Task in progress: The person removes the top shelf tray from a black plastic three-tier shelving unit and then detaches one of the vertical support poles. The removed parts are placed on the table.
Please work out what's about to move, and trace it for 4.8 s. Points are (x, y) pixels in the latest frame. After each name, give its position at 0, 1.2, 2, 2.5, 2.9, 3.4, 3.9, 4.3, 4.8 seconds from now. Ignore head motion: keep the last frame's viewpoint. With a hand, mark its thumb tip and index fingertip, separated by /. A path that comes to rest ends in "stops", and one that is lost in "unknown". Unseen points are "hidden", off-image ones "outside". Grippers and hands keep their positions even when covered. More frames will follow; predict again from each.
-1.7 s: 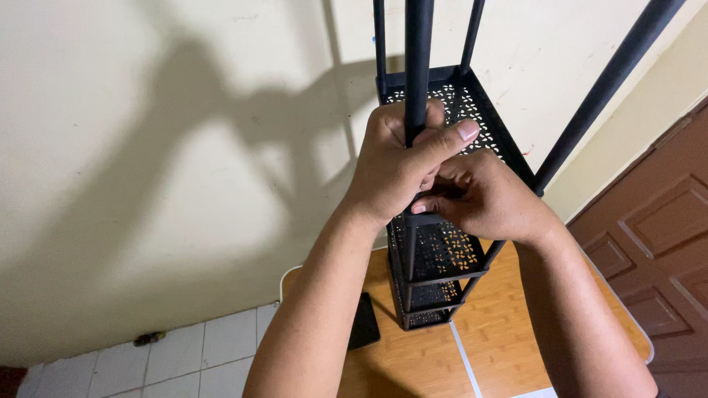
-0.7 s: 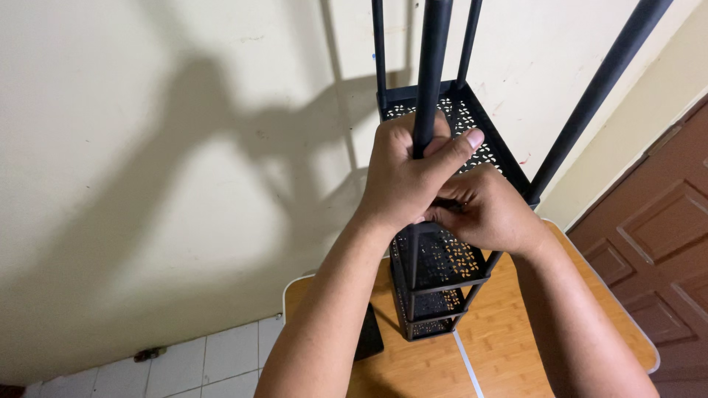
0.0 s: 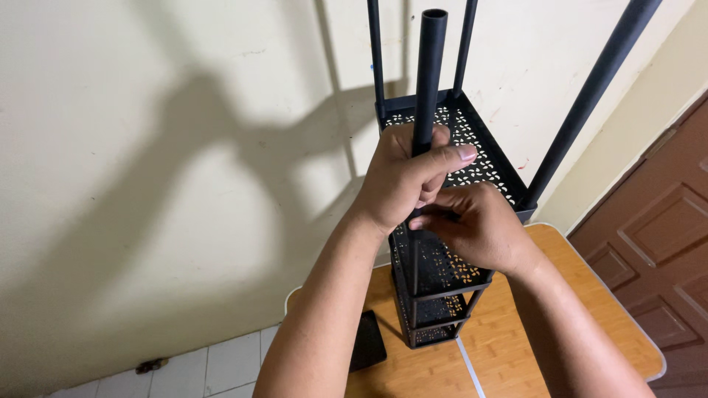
left hand: (471, 149)/(422, 175) (466, 168)/(448, 149) (471, 145)/(443, 163) (448, 161)/(444, 137) (443, 162)/(447, 141) (445, 178)/(426, 174) (435, 178)/(430, 163) (445, 187)/(425, 178) (438, 184)/(434, 165)
right hand: (419, 228)/(414, 210) (444, 225)/(434, 222) (430, 223)/(418, 208) (427, 221)/(414, 198) (425, 225)/(420, 205) (428, 219)/(423, 205) (431, 222)/(421, 203) (432, 220)/(426, 214) (426, 222)/(421, 205)

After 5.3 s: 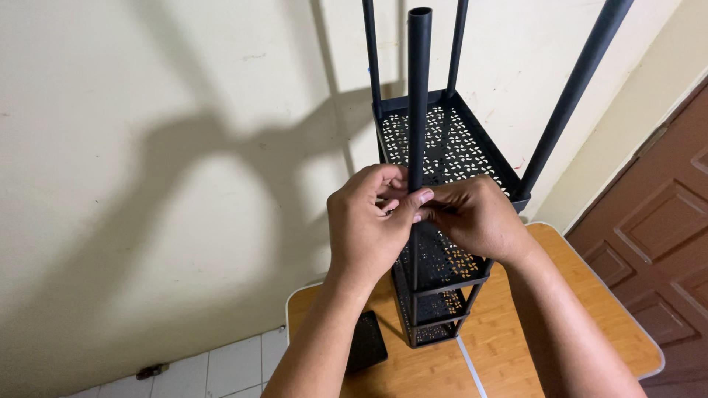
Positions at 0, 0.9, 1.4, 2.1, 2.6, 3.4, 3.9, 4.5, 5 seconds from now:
black plastic support pole: (418, 106) (413, 110) (415, 108) (414, 111) (415, 121) (414, 123) (415, 117) (401, 123) (403, 123)
left hand: (428, 190)/(413, 181) (425, 190)/(411, 180) (434, 197)/(413, 186) (431, 191)/(419, 177) (435, 189)/(414, 180) (433, 189)/(417, 175) (427, 186)/(415, 164) (425, 196)/(402, 185) (426, 196)/(411, 183)
right hand: (418, 216)/(411, 202) (416, 217)/(410, 203) (427, 219)/(417, 204) (420, 217)/(414, 199) (422, 223)/(405, 211) (421, 219)/(400, 201) (419, 217)/(409, 199) (414, 217)/(403, 207) (413, 222)/(396, 213)

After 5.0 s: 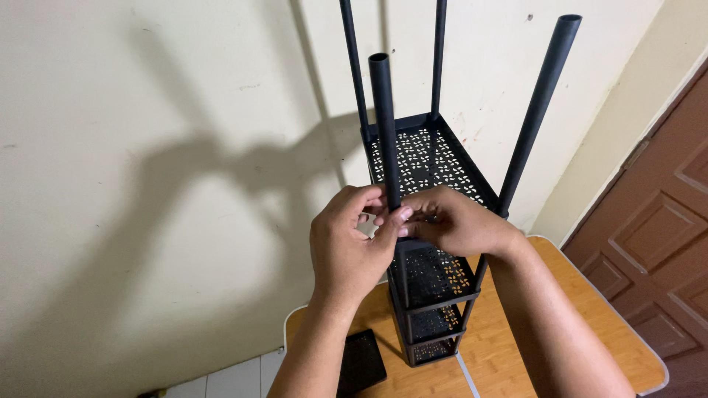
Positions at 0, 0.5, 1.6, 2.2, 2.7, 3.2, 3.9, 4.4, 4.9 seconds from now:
black plastic support pole: (387, 140) (382, 144) (380, 144) (388, 141) (387, 144) (389, 140) (335, 173) (334, 204) (294, 239)
left hand: (409, 209)/(396, 197) (403, 207)/(391, 189) (400, 212)/(384, 194) (400, 209)/(393, 192) (407, 212)/(391, 196) (403, 211)/(398, 194) (382, 187)/(367, 160) (269, 223)/(262, 210) (212, 275)/(222, 259)
right hand: (401, 234)/(384, 225) (394, 234)/(385, 218) (395, 239)/(381, 220) (395, 238)/(387, 218) (398, 233)/(387, 222) (398, 233)/(383, 221) (412, 207)/(399, 203) (424, 195)/(423, 181) (384, 213)/(368, 205)

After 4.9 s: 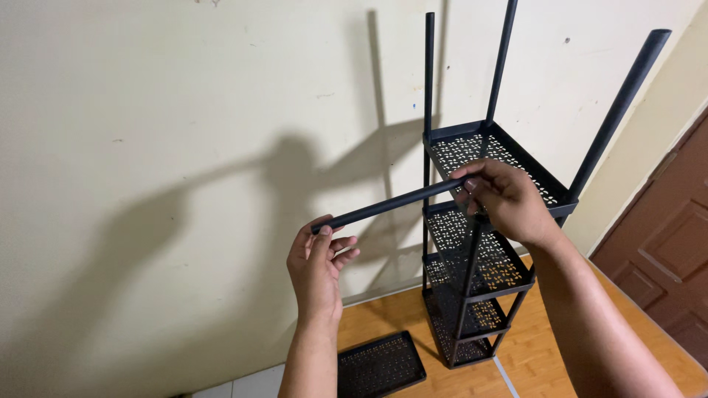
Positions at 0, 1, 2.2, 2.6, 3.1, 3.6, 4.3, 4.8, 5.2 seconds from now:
black plastic support pole: (393, 203) (365, 292) (369, 316) (372, 323) (379, 328) (387, 351) (397, 380) (397, 387) (398, 393)
left hand: (326, 229)/(329, 219) (301, 315)/(296, 310) (292, 327)/(291, 327) (290, 340)/(288, 339) (305, 348)/(303, 338) (325, 365)/(319, 357) (343, 385)/(339, 375) (344, 386)/(344, 377) (347, 384)/(339, 369)
right hand: (469, 184)/(455, 178) (428, 272)/(424, 271) (427, 293)/(417, 292) (420, 314)/(417, 301) (422, 318)/(420, 304) (417, 330)/(417, 319) (420, 354)/(416, 342) (416, 360)/(418, 352) (415, 359)/(417, 346)

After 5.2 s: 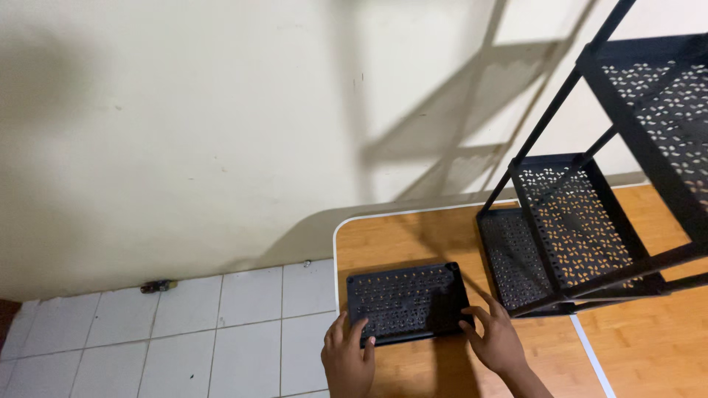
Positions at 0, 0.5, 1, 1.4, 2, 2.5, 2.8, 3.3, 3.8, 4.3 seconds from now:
black plastic tiered shelving unit: (603, 188) (603, 188) (603, 188) (603, 188) (603, 188) (611, 235) (614, 238) (634, 248) (649, 253) (654, 259)
left hand: (372, 339)/(363, 319) (379, 335)/(369, 305) (390, 338)/(382, 299) (419, 366)/(408, 319) outside outside outside outside outside outside
right hand: (462, 323)/(465, 308) (475, 323)/(479, 304) (512, 341)/(522, 318) (631, 383)/(628, 365) outside outside outside outside outside outside

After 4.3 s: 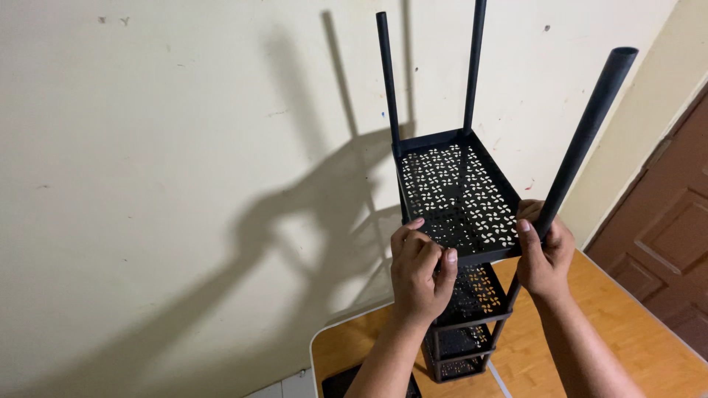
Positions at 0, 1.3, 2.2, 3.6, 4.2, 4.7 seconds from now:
black plastic support pole: (580, 146) (580, 146) (580, 146) (555, 148) (559, 139) (573, 139)
black plastic tiered shelving unit: (465, 271) (498, 263) (505, 271) (513, 283) stops
left hand: (452, 246)/(444, 264) (457, 236)/(460, 248) (475, 232)/(473, 229) (563, 225)/(569, 210) (567, 218)/(574, 203) (571, 227)/(577, 210)
right hand: (522, 218)/(522, 229) (539, 224)/(549, 234) (578, 221)/(543, 223) (537, 236)/(530, 225) (540, 231)/(526, 226) (542, 238)/(544, 218)

